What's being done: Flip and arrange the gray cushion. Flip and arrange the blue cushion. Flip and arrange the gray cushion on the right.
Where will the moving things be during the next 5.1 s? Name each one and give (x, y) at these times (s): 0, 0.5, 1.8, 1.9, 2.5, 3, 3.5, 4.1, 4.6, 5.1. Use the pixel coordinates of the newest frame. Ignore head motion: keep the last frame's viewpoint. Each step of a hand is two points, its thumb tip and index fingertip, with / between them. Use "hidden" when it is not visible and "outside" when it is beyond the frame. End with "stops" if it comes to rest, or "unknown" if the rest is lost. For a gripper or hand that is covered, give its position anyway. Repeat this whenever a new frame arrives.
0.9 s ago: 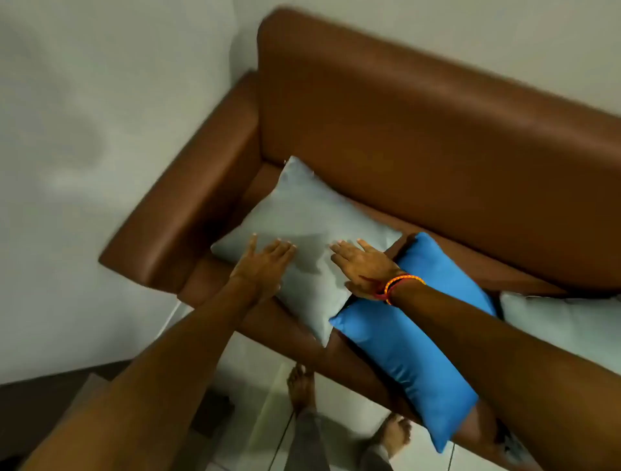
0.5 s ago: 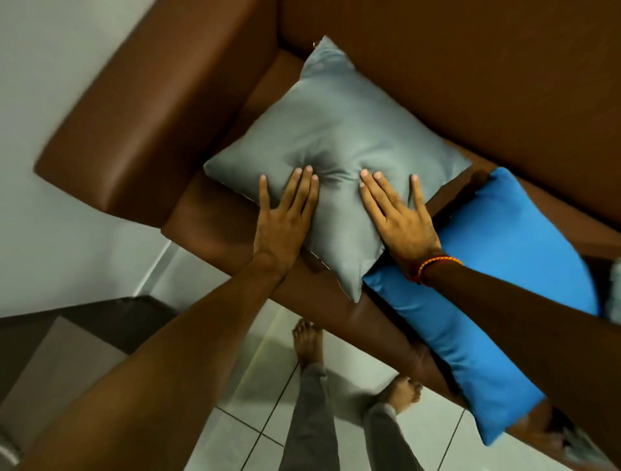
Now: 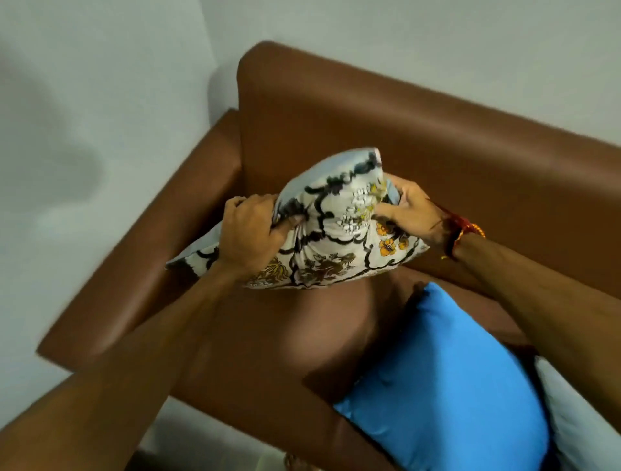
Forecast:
cream floral cushion with gray back: (315, 228) (333, 209) (337, 222) stops
blue cushion with fan pattern: (451, 393) (451, 393) (451, 393) (440, 393) (466, 362) (459, 250) (446, 246) (414, 231) stops
cream floral cushion with gray back: (587, 427) (587, 427) (587, 427) (587, 427) (587, 427) (587, 427) (587, 427) (587, 427) outside outside
left hand: (300, 212)/(281, 218) (298, 153)/(286, 180) outside/(447, 431) outside/(443, 434) (486, 398)/(499, 380) (488, 236)/(481, 251) (492, 216)/(462, 213) (579, 418)/(600, 401) (599, 428)/outside outside
right hand: (372, 213)/(363, 193) (368, 173)/(369, 166) outside/(503, 444) outside/(500, 448) (579, 454)/(564, 369) (596, 263)/(589, 252) (579, 260)/(576, 243) outside outside outside

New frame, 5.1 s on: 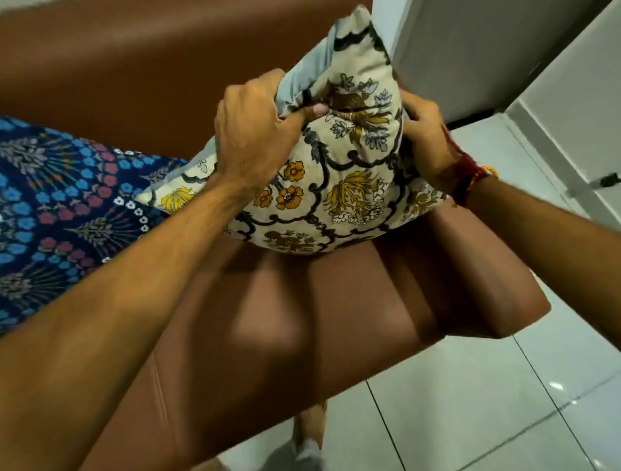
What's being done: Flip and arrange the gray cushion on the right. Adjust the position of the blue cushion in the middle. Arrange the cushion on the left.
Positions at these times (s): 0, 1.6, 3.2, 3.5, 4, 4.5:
blue cushion with fan pattern: (58, 214) (58, 214) (98, 209) (70, 225) (57, 235) outside
cream floral cushion with gray back: (325, 165) (318, 142) stops
left hand: (330, 100)/(297, 112) (108, 149)/(57, 102) outside outside outside outside
right hand: (379, 120)/(362, 106) (152, 123)/(156, 68) (173, 136)/(182, 151) (50, 190)/(39, 147) (104, 186)/(119, 141) outside

